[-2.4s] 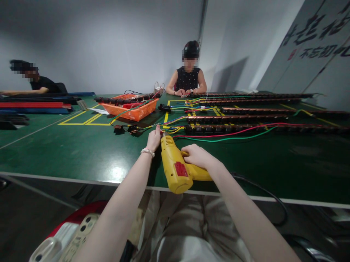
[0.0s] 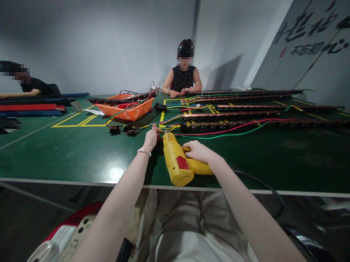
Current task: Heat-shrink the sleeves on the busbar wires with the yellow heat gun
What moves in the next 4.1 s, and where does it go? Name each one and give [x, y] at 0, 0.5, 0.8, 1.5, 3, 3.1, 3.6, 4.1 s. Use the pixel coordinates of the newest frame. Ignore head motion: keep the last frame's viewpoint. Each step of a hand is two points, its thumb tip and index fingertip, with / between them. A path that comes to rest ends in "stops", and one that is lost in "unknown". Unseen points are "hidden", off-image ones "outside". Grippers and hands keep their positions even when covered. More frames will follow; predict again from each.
yellow heat gun: [178, 161] [190, 151] [190, 151] [173, 163] [188, 151] [189, 152] [178, 161] [172, 163]
right hand: [185, 155]/[187, 155] [196, 148]/[193, 148] [197, 149]/[192, 148] [181, 157]/[179, 158] [195, 148]/[192, 149] [195, 148]/[192, 149] [184, 156]/[184, 157] [179, 157]/[179, 157]

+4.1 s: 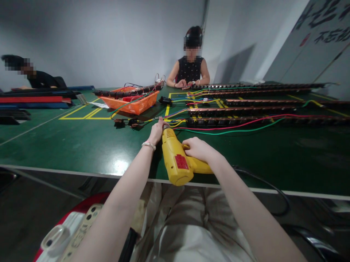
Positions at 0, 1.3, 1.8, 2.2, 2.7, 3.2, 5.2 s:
yellow heat gun: [177, 158] [197, 146] [194, 151] [184, 159] [179, 160] [181, 160] [177, 160]
left hand: [161, 116]/[170, 127] [163, 116]/[172, 127] [163, 116]/[171, 127] [163, 116]/[170, 127] [163, 116]/[172, 127] [162, 116]/[172, 127] [159, 116]/[164, 118]
right hand: [185, 152]/[185, 153] [203, 144]/[200, 144] [201, 147]/[200, 148] [191, 152]/[191, 154] [186, 153]/[187, 154] [187, 153]/[188, 155] [184, 153]/[185, 154]

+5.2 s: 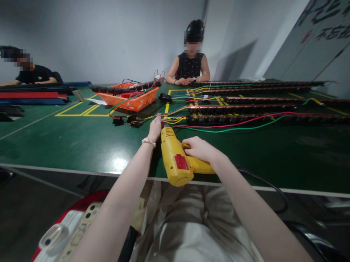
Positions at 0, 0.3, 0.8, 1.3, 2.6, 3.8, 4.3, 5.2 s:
yellow heat gun: [177, 158] [189, 153] [197, 150] [197, 150] [178, 154] [187, 146] [186, 147] [192, 145]
left hand: [159, 113]/[164, 115] [162, 120]/[165, 120] [164, 125]/[162, 119] [164, 125]/[164, 125] [162, 120]/[163, 120] stops
right hand: [184, 151]/[185, 152] [195, 148]/[195, 149] [204, 146]/[204, 148] [204, 146]/[203, 147] [188, 148]/[187, 148] [195, 142]/[191, 141] [193, 144]/[191, 143] [200, 141]/[197, 142]

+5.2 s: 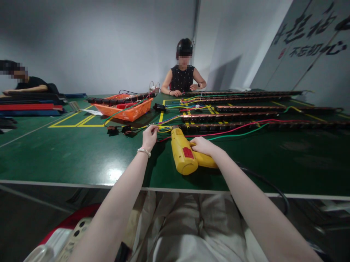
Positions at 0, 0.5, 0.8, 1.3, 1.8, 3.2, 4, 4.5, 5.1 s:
yellow heat gun: [184, 152] [187, 152] [185, 151] [185, 152] [168, 156] [178, 152] [176, 155] [167, 155] [183, 150]
right hand: [192, 149]/[189, 149] [194, 146]/[190, 147] [191, 143]/[189, 145] [191, 141]/[187, 138] [176, 145]/[172, 141] [186, 144]/[182, 143] [184, 147]/[182, 146] [176, 148]/[175, 146] [191, 145]/[188, 144]

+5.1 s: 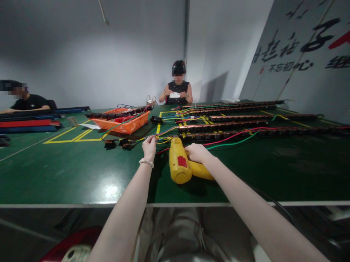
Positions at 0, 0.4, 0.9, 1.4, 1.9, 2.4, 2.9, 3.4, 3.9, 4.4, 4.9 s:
yellow heat gun: [180, 161] [180, 164] [165, 169] [164, 168] [168, 166] [178, 159] [170, 168] [165, 167] [182, 161] [176, 166] [164, 167]
right hand: [188, 155]/[185, 154] [187, 156]/[185, 155] [174, 158]/[172, 157] [173, 159]/[171, 157] [177, 158]/[175, 157] [188, 153]/[185, 152] [178, 159]/[176, 158] [175, 159]/[173, 157] [189, 156]/[187, 154] [183, 157]/[182, 157] [173, 158]/[172, 157]

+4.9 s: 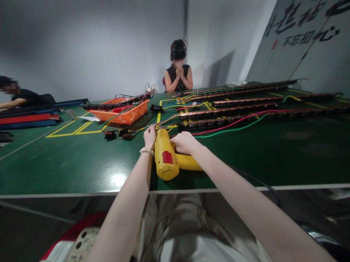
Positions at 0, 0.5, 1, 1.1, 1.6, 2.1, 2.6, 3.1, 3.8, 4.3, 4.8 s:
yellow heat gun: [167, 156] [177, 151] [179, 150] [179, 151] [168, 156] [172, 154] [183, 150] [180, 155] [167, 157] [185, 151] [192, 151]
left hand: [154, 125]/[157, 125] [155, 125]/[158, 124] [155, 125]/[158, 124] [155, 125]/[158, 124] [153, 125]/[157, 126] [154, 125]/[157, 126] [155, 125]/[159, 125] [154, 125]/[159, 125] [154, 126]/[158, 128] [156, 126]/[161, 129] [164, 132]/[162, 135]
right hand: [175, 147]/[175, 145] [185, 144]/[183, 143] [188, 142]/[186, 142] [187, 143]/[185, 142] [176, 147]/[175, 145] [180, 146]/[179, 145] [191, 142]/[189, 141] [187, 145]/[185, 144] [176, 148]/[175, 146] [194, 143]/[190, 142] [200, 142]/[196, 142]

